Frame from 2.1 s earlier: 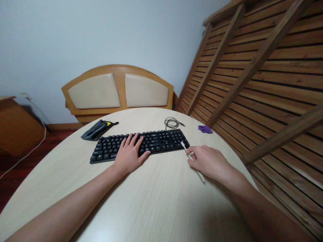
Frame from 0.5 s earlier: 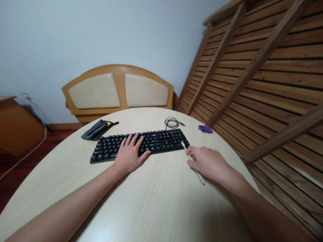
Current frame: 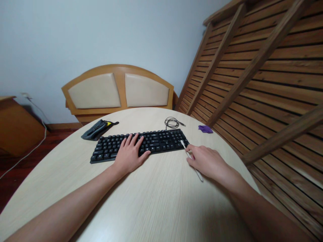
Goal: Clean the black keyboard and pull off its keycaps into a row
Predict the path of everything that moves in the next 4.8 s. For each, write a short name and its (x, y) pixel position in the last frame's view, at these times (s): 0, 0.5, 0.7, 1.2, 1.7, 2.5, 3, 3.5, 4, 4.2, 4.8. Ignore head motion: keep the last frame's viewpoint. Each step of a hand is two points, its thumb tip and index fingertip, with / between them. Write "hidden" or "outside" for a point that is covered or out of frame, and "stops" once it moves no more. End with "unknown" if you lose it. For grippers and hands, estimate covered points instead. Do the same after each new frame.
white toothbrush: (191, 160) (189, 153) (187, 148) (186, 145) (186, 145) (183, 140) (183, 138) (184, 141) (186, 148) stops
right hand: (191, 158)/(188, 153) (189, 152)/(185, 148) (188, 149)/(184, 144) (190, 149)/(185, 143) (190, 149)/(185, 143) (188, 144)/(184, 141) (187, 144)/(183, 138) (187, 146)/(183, 141) (189, 152)/(185, 146) (189, 152)/(186, 146) (188, 152)/(183, 141)

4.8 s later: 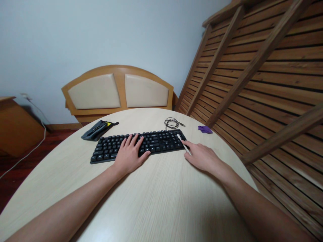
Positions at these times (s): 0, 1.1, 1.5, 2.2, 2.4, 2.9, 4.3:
white toothbrush: (187, 149) (190, 158) (190, 156) (177, 136) (177, 136) (180, 142) (174, 140)
right hand: (187, 152)/(182, 141) (195, 160)/(190, 155) (195, 158)/(190, 153) (181, 140)/(178, 136) (181, 141)/(178, 137) (184, 147)/(182, 144) (178, 145)/(175, 140)

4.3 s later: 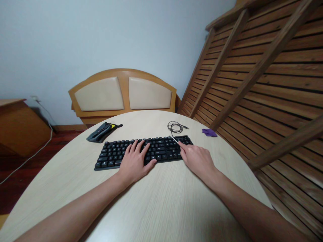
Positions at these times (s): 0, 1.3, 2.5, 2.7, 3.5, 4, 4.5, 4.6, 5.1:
white toothbrush: (178, 143) (179, 153) (186, 170) (184, 170) (182, 167) (182, 166) (183, 169) (182, 166) (179, 156)
right hand: (183, 149)/(179, 143) (186, 163)/(180, 154) (186, 169)/(184, 163) (184, 169)/(183, 165) (188, 175)/(184, 165) (187, 174)/(183, 164) (186, 171)/(183, 162) (184, 169)/(182, 160) (183, 164)/(177, 152)

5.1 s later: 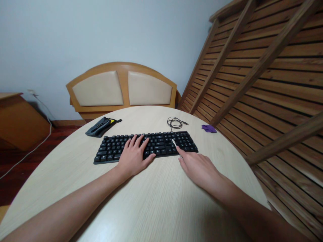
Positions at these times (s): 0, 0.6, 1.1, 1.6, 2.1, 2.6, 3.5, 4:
white toothbrush: (178, 151) (181, 151) (179, 143) (177, 140) (176, 137) (174, 139) (176, 146) (174, 146)
right hand: (182, 159)/(177, 147) (185, 155)/(182, 151) (186, 150)/(179, 142) (181, 146)/(177, 139) (181, 142)/(177, 137) (178, 145)/(174, 139) (177, 150)/(173, 142) (174, 154)/(171, 145)

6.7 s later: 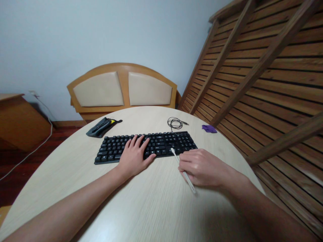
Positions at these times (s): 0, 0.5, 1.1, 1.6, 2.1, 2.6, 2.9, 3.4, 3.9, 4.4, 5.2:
white toothbrush: (183, 169) (182, 152) (176, 148) (175, 151) (174, 149) (172, 150) (173, 153) (175, 159) (180, 160) (179, 162) (176, 166)
black keyboard: (149, 147) (149, 147) (155, 153) (156, 153) stops
left hand: (154, 154)/(149, 139) (154, 154)/(149, 139) (159, 166)/(156, 148) (160, 165)/(158, 148) (158, 165)/(158, 148) (159, 165)/(157, 151) stops
right hand: (184, 167)/(185, 173) (182, 153)/(179, 155) (175, 148)/(174, 149) (175, 151)/(174, 153) (173, 149)/(173, 151) (171, 150)/(170, 151) (172, 153)/(171, 154) (173, 158)/(175, 161) (181, 161)/(181, 165) (181, 162)/(182, 166) (173, 166)/(178, 170)

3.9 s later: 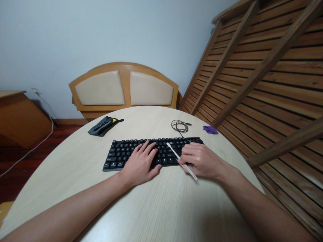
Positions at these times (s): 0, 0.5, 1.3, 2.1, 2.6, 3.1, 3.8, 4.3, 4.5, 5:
white toothbrush: (181, 161) (180, 162) (177, 167) (176, 169) (177, 166) (177, 164) (172, 154) (171, 152) (171, 153) (173, 156)
right hand: (183, 162)/(183, 165) (182, 162)/(183, 167) (175, 166)/(179, 170) (175, 169)/(179, 172) (176, 167)/(178, 170) (178, 164)/(177, 167) (172, 156)/(171, 157) (170, 154)/(169, 153) (170, 155)/(169, 155) (172, 157)/(172, 160)

